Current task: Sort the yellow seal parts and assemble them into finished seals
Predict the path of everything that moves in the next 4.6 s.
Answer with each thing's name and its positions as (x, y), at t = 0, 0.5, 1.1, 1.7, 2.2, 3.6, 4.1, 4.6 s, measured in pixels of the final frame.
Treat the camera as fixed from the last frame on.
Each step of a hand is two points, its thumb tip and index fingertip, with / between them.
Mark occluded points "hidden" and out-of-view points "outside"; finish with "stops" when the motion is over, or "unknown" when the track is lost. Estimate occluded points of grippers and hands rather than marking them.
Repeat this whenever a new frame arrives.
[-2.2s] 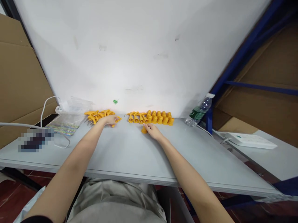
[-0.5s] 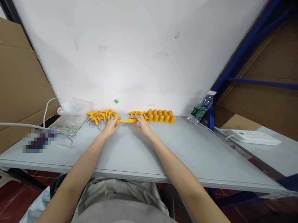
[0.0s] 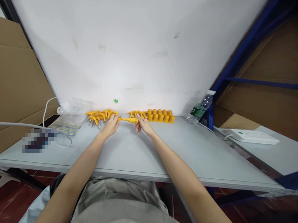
yellow T-handle with metal spiral: (121, 119) (121, 119) (120, 119) (120, 119) (124, 111) (129, 113) stops
yellow plastic sleeve: (132, 120) (132, 120) (131, 118) (130, 120) (131, 114) (127, 119) stops
left hand: (119, 121)/(121, 117) (119, 122)/(121, 118) (120, 121)/(121, 117) (119, 120)/(121, 117) (121, 129)/(120, 118) (121, 130)/(122, 126) stops
right hand: (137, 114)/(136, 126) (134, 116)/(135, 123) (133, 121)/(132, 114) (132, 120)/(131, 119) (128, 114)/(131, 112) (150, 114)/(149, 112) (149, 116)/(145, 115) (150, 117)/(146, 118)

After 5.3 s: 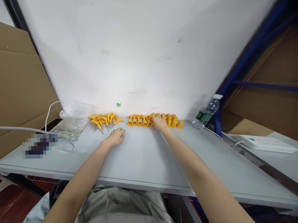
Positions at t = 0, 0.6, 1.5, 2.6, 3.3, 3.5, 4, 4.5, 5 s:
yellow T-handle with metal spiral: hidden hidden (118, 120) (116, 120) (118, 124) (118, 124) (118, 124) (122, 123) (123, 124)
yellow plastic sleeve: hidden (157, 129) (147, 127) (141, 130) (134, 130) (133, 128) (133, 129) (136, 125) (135, 125)
left hand: (124, 135)/(125, 131) (123, 135)/(125, 130) (124, 132)/(124, 130) (118, 119)/(114, 115) (116, 121)/(115, 119) (116, 120)/(115, 119) (116, 120)/(115, 119) (124, 124)/(120, 118) (122, 126)/(124, 123)
right hand: (156, 121)/(153, 117) (157, 126)/(158, 125) (144, 129)/(147, 128) (139, 132)/(141, 129) (135, 132)/(134, 128) (134, 130)/(133, 127) (132, 130)/(133, 127) (134, 128)/(135, 120) (138, 120)/(139, 130)

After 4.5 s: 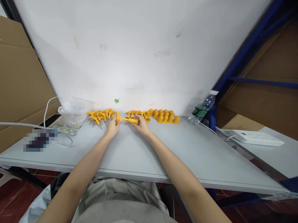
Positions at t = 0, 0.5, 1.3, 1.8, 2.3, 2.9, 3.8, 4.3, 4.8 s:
left hand: (122, 120)/(118, 114) (120, 122)/(122, 119) stops
right hand: (132, 123)/(133, 116) (136, 115)/(136, 125) (134, 117)/(134, 120) (135, 113)/(138, 123) (133, 120)/(134, 116) (134, 115)/(137, 122) (135, 113)/(138, 123) (135, 112)/(134, 121) (134, 114)/(134, 120)

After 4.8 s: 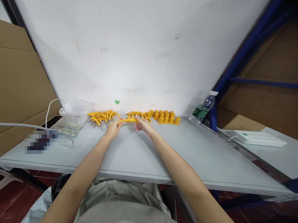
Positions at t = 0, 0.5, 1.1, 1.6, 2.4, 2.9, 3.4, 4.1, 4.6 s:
yellow T-handle with metal spiral: (122, 121) (125, 114) (127, 111) (127, 114) stops
yellow plastic sleeve: (131, 120) (134, 115) (128, 118) (124, 120) stops
left hand: (124, 122)/(123, 120) (123, 120)/(118, 112) (121, 119)/(118, 114) (122, 121)/(121, 116) (123, 122)/(123, 118) (124, 123)/(124, 120) (124, 125)/(125, 120) (124, 127)/(126, 122) (125, 129)/(128, 129)
right hand: (135, 115)/(135, 121) (138, 113)/(137, 116) (124, 117)/(123, 114) (123, 120)/(124, 117) (145, 113)/(146, 114) (151, 117)/(149, 114) (149, 120)/(150, 118) (139, 127)/(142, 125) (138, 130)/(142, 127)

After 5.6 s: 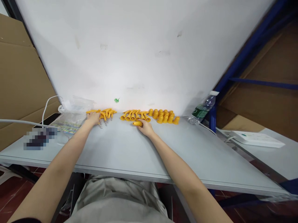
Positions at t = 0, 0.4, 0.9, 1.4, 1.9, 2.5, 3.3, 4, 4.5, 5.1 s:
yellow T-handle with metal spiral: hidden hidden hidden (104, 112) (117, 119) (120, 121) (119, 118) stops
yellow plastic sleeve: (137, 123) (137, 123) (136, 124) (135, 123) (135, 121) (132, 121) (130, 118) stops
left hand: (98, 121)/(100, 118) (96, 118)/(102, 116) (96, 118)/(99, 119) (103, 112)/(106, 109) (114, 120)/(116, 118) (121, 123)/(121, 120) (121, 121)/(119, 117) stops
right hand: (138, 126)/(137, 119) (136, 126)/(136, 121) (135, 126)/(135, 121) (134, 127)/(135, 122) (133, 125)/(134, 119) (132, 123)/(131, 116) (134, 117)/(132, 116) (135, 119)/(133, 113) (134, 117)/(133, 116) (134, 117)/(133, 118)

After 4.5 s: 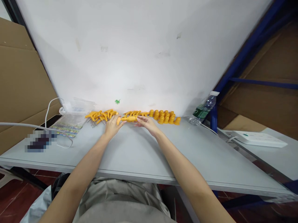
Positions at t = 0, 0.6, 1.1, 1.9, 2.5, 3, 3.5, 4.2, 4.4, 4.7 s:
yellow T-handle with metal spiral: (121, 120) (121, 120) (119, 119) hidden hidden (122, 114) stops
yellow plastic sleeve: (132, 118) (131, 118) (128, 118) (117, 116) (118, 117) stops
yellow plastic sleeve: hidden hidden hidden hidden hidden hidden (155, 120) (151, 124) (145, 126) (142, 126)
left hand: (124, 121)/(122, 116) (123, 121)/(121, 116) (122, 120)/(120, 115) (117, 117)/(116, 113) (118, 118)/(118, 114) (119, 119)/(120, 115) (119, 120)/(120, 116) (119, 122)/(121, 118) (120, 122)/(122, 121) (118, 124)/(121, 123)
right hand: (136, 118)/(134, 117) (135, 118)/(134, 119) (132, 115)/(131, 118) (119, 119)/(117, 115) (121, 116)/(121, 114) (154, 115)/(153, 111) (157, 118)/(155, 116) (146, 128)/(150, 125) (141, 129)/(144, 127) (137, 128)/(143, 128)

